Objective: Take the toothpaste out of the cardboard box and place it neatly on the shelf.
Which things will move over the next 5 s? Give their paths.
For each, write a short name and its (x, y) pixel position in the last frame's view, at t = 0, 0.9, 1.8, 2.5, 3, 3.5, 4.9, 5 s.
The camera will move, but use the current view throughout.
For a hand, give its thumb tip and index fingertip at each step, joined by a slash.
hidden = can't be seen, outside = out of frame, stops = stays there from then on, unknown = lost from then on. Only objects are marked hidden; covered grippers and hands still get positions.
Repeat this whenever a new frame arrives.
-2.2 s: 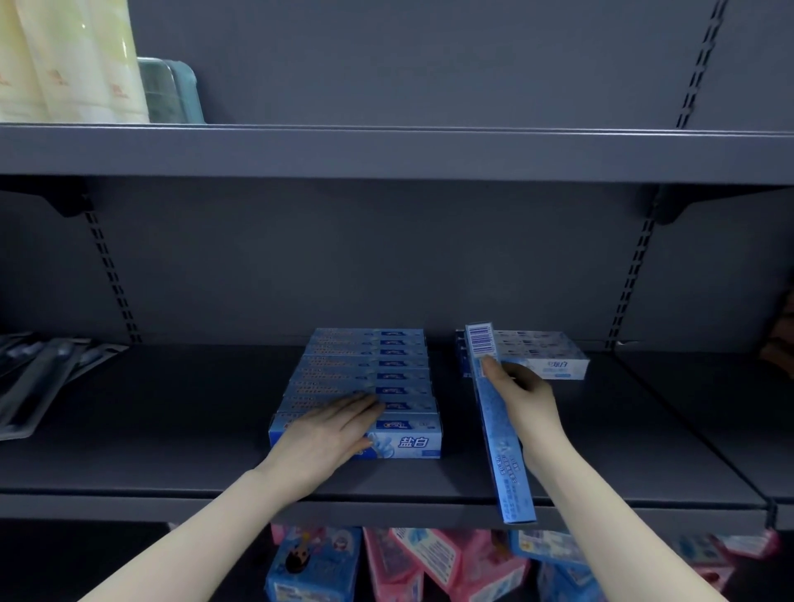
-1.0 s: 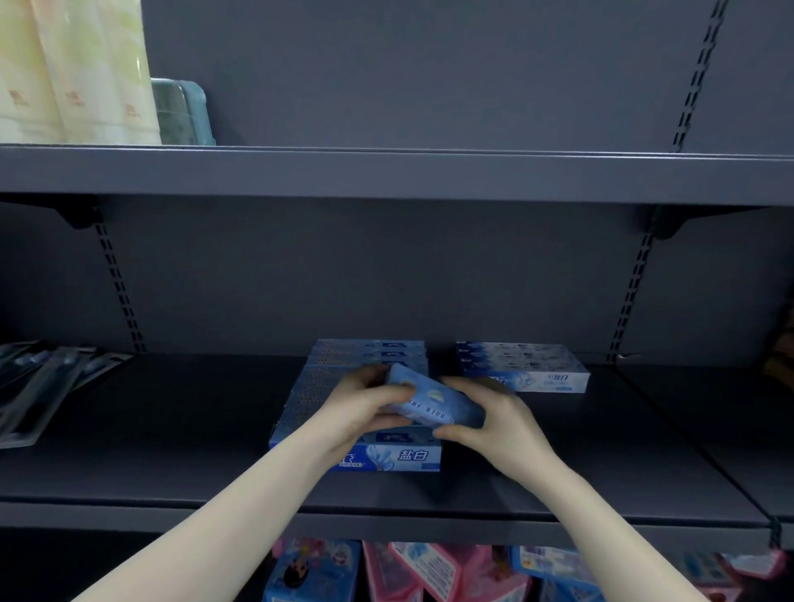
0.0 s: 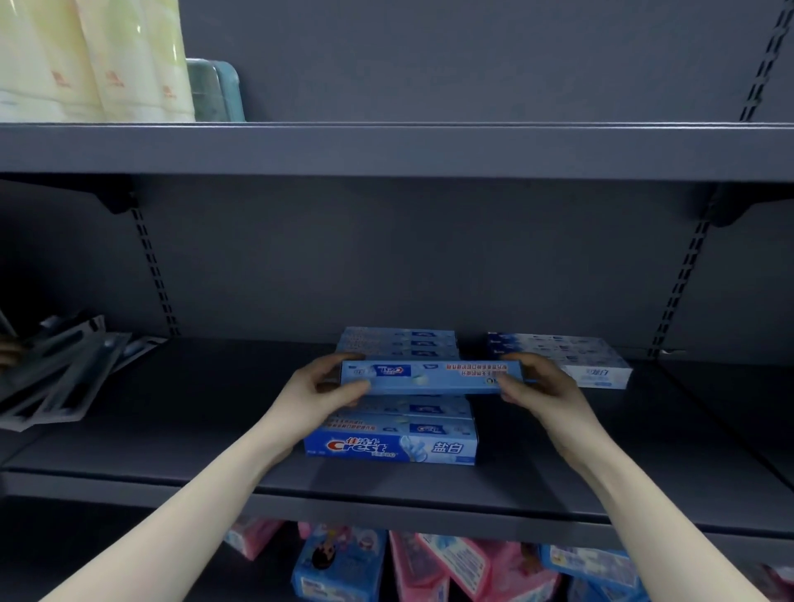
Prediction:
blue Crest toothpaste box: (431, 376) (465, 333) (444, 383) (410, 352) (402, 343) (401, 326) stops
left hand: (368, 382)/(365, 356) (431, 370)/(427, 352) (394, 348)/(382, 333) (363, 349)/(351, 341) (354, 345)/(347, 341) (343, 321)/(347, 326) (383, 349)/(346, 320) (391, 372)/(349, 342)
right hand: (493, 380)/(494, 361) (451, 330)/(454, 316) (452, 365)/(439, 357) (457, 356)/(463, 324) (443, 345)/(451, 324) (445, 328)/(448, 323) (442, 353)/(455, 354) (447, 374)/(462, 370)

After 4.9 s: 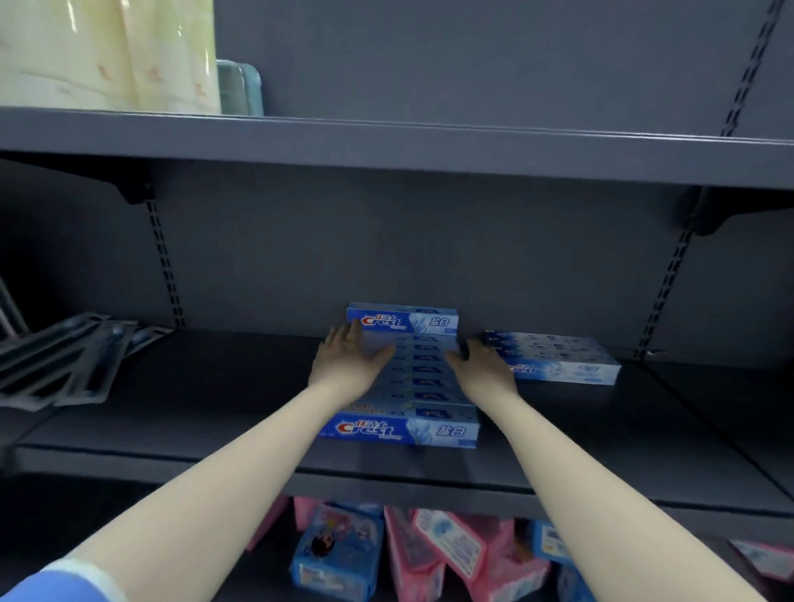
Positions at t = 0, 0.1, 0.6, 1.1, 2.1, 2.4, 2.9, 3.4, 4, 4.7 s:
left hand: (392, 340)/(355, 312) (401, 359)/(359, 332) (468, 548)/(382, 458) outside outside outside outside outside outside outside
right hand: (447, 345)/(458, 348) (452, 364)/(465, 362) (512, 520)/(539, 463) outside outside outside outside outside outside outside

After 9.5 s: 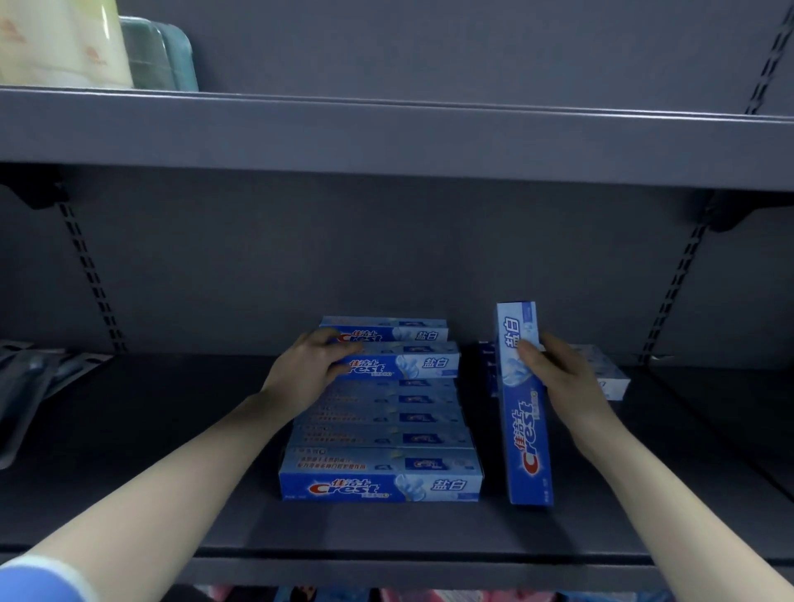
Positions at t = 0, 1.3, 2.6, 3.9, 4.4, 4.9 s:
blue Crest toothpaste box: (387, 361) (383, 336) stops
blue Crest toothpaste box: (524, 403) (495, 390) (431, 328) (385, 395) (384, 366) (385, 354)
left hand: (345, 367)/(358, 343) (383, 323)/(382, 297) (420, 384)/(422, 355) (332, 403)/(320, 366) (334, 371)/(324, 337) (330, 361)/(325, 338)
right hand: (518, 340)/(509, 333) (471, 341)/(463, 315) (441, 316)/(449, 281) (447, 400)/(445, 372) (444, 373)/(441, 351) (446, 358)/(447, 340)

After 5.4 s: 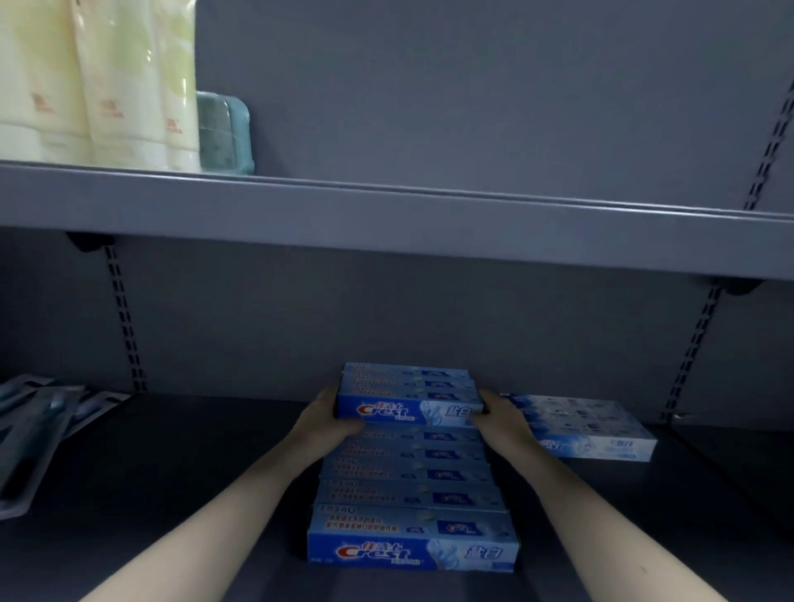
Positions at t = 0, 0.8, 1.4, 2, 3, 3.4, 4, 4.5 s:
left hand: (369, 424)/(362, 397) (413, 509)/(383, 456) outside outside outside outside outside outside
right hand: (471, 408)/(462, 393) (472, 468)/(474, 445) outside outside outside outside outside outside

